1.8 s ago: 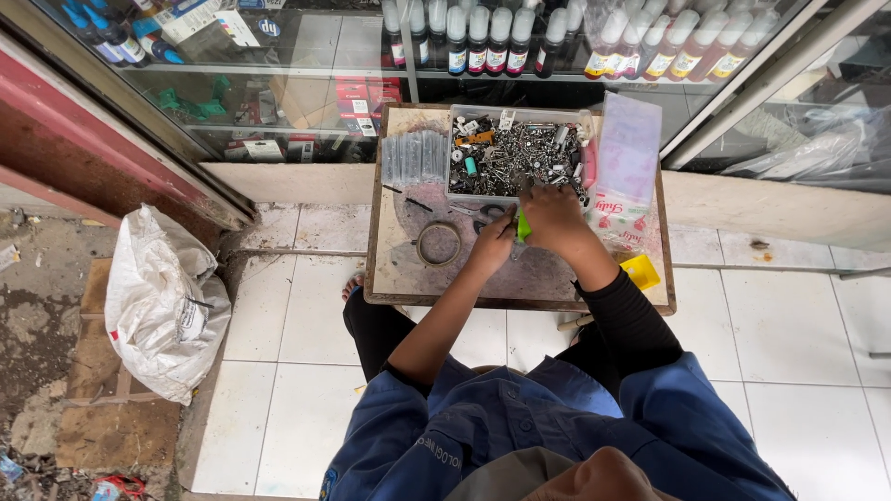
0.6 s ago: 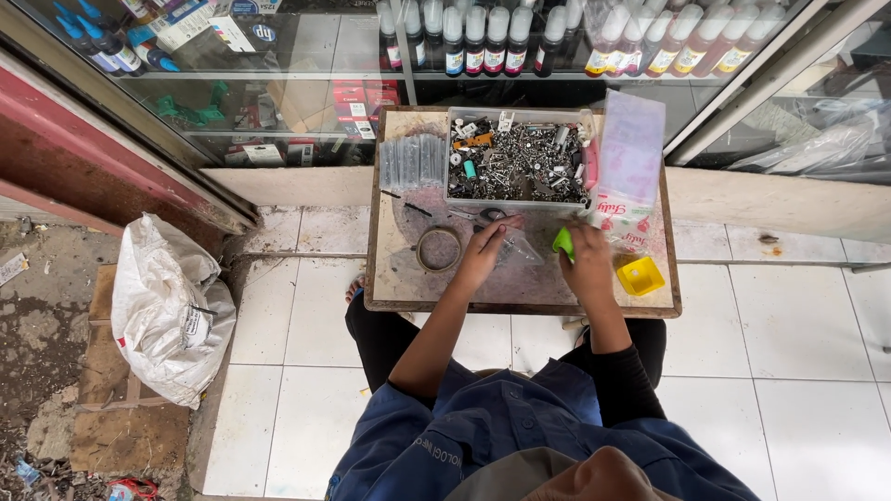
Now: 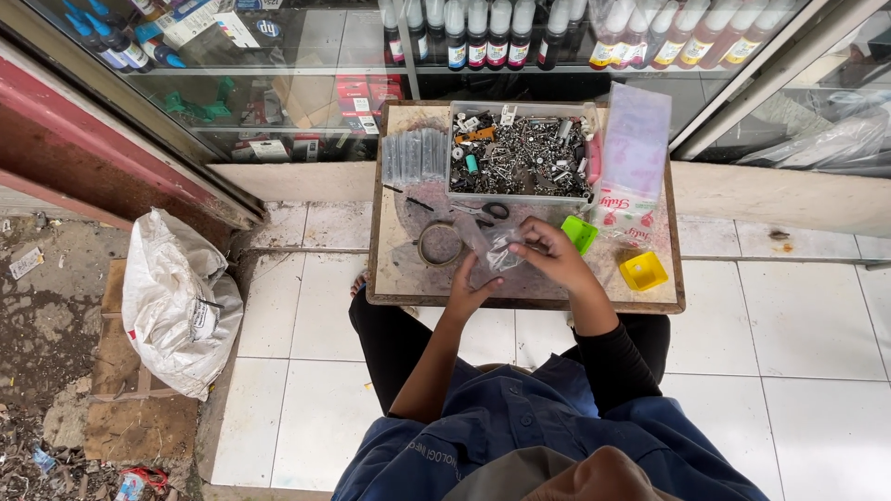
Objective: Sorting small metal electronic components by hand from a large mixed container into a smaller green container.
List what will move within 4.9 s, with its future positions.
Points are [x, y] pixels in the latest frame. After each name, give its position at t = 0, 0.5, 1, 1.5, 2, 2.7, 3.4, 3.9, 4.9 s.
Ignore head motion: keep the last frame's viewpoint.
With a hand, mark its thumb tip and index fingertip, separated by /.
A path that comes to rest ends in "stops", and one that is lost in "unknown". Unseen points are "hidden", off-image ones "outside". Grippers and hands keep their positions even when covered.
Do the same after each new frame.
clear plastic bag with screws: [494, 250] [512, 225] [516, 234] [527, 263] [522, 269] [523, 261] [525, 271] [523, 297] [527, 240]
left hand: [508, 282]/[491, 244] [490, 254]/[488, 279] [499, 252]/[491, 274] [512, 262]/[508, 275] [497, 257]/[502, 268] [515, 266]/[513, 262] [521, 287]/[517, 286] [518, 313]/[515, 312] [515, 266]/[508, 275]
right hand: [509, 248]/[517, 235] [537, 254]/[541, 226] [534, 255]/[528, 258] [546, 251]/[540, 248] [543, 254]/[535, 253] [524, 278]/[530, 243] [574, 244]/[568, 239] [531, 283]/[529, 285] [543, 198]/[543, 191]

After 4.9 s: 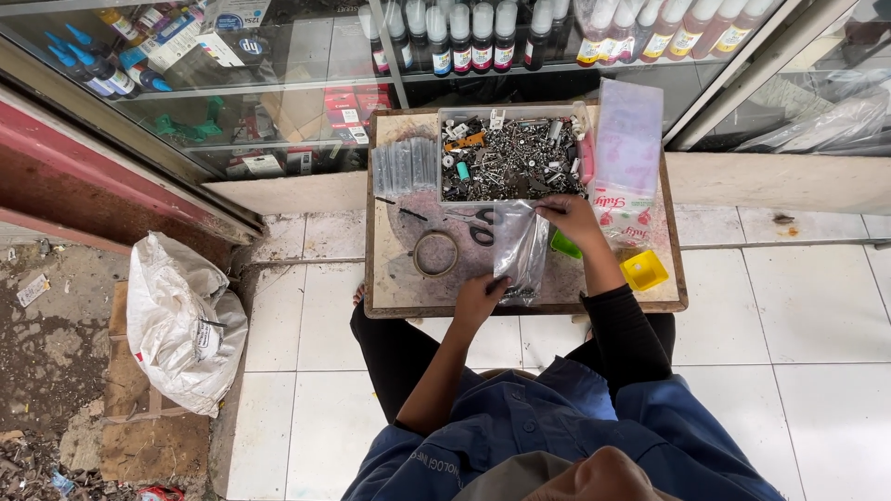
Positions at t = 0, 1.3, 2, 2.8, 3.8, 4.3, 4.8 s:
clear plastic bag with screws: [519, 253] [522, 255] [509, 277] [512, 283] [520, 282] [511, 280] [510, 278]
left hand: [508, 280]/[502, 290] [510, 299]/[508, 279] [500, 306]/[484, 278] [484, 306]/[477, 276] [488, 303]/[482, 267] [551, 304]/[531, 286] [533, 293]/[526, 293]
right hand: [533, 211]/[533, 203] [540, 248]/[537, 239] [525, 272]/[525, 254] [560, 263]/[567, 260] [557, 285]/[562, 266] [530, 287]/[534, 258] [553, 288]/[573, 269]

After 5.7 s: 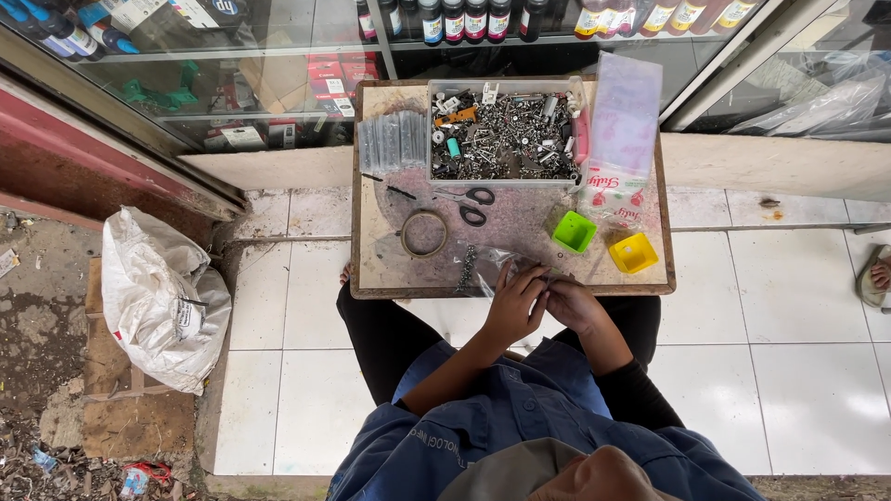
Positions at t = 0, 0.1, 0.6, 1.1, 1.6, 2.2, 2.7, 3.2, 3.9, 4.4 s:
clear plastic bag with screws: [496, 270] [495, 270] [505, 274] [503, 274] [502, 275] [503, 279] [504, 280] [498, 281] [510, 282] [513, 274]
left hand: [549, 291]/[547, 291] [548, 296]/[544, 295] [478, 275]/[475, 250] [482, 278]/[478, 248] [482, 283]/[481, 252] [481, 282]/[481, 252] [483, 284]/[482, 252] [481, 283]/[479, 253] [478, 282]/[473, 251] [485, 264]/[486, 243]
right hand: [543, 281]/[536, 273] [539, 283]/[533, 278] [530, 289]/[526, 293] [545, 296]/[522, 277] [524, 312]/[509, 283] [530, 297]/[506, 293] [513, 301]/[506, 274] [512, 292]/[510, 284] [555, 299]/[555, 292] [537, 297]/[538, 296]

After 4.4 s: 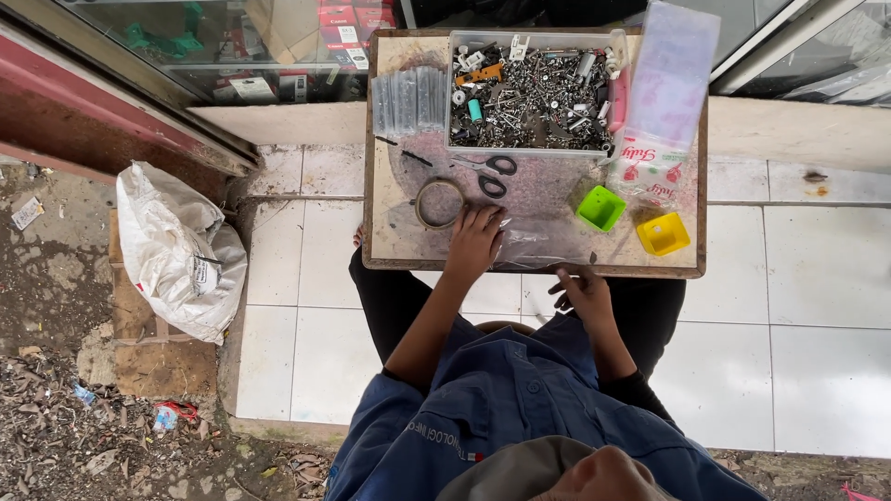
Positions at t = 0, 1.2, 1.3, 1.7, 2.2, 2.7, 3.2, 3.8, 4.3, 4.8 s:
clear plastic bag with screws: [533, 245] [521, 264] [513, 268] [521, 268] [522, 268] [529, 265] [534, 255] [520, 247] [516, 239] [531, 231]
left hand: [504, 232]/[506, 210] [642, 434]/[632, 427] [562, 297]/[570, 285] [492, 276]/[497, 246] [493, 277]/[497, 247] [493, 274]/[495, 243] [503, 245]/[494, 234] [493, 228]/[491, 235] [506, 239]/[506, 239] [509, 249]/[511, 245]
right hand: [557, 269]/[558, 269] [577, 282]/[539, 278] [556, 282]/[536, 273] [550, 291]/[546, 288] [565, 287]/[559, 281] [607, 287]/[591, 278] [595, 275]/[609, 267] [522, 252]/[535, 268] [540, 214]/[530, 210] [529, 239]/[528, 226]

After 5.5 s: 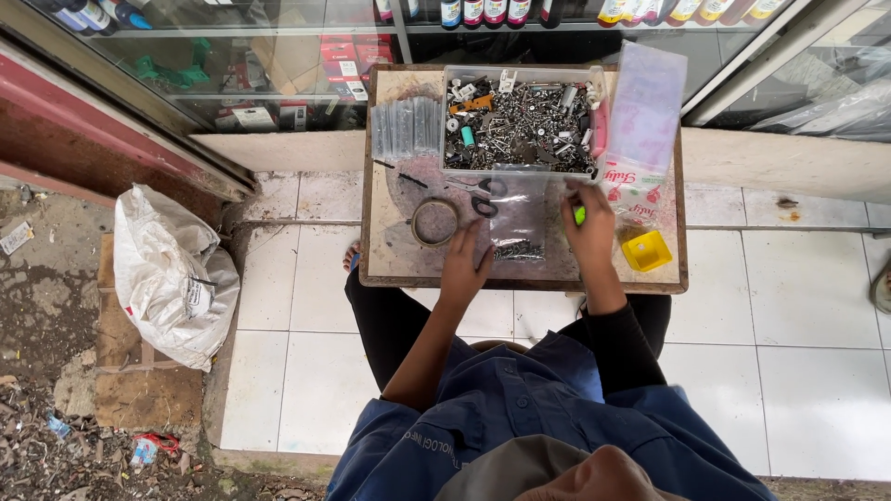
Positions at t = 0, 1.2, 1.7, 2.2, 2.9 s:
clear plastic bag with screws: [518, 217] [528, 221] [537, 230] stops
left hand: [491, 246]/[483, 218] [521, 248]/[526, 240] [535, 272]/[530, 260] [523, 273]/[515, 250] [517, 294]/[516, 264]
right hand: [563, 197]/[566, 185] [543, 207]/[544, 201] [550, 190]/[550, 182] [540, 250]/[539, 242] [530, 295]/[532, 264]

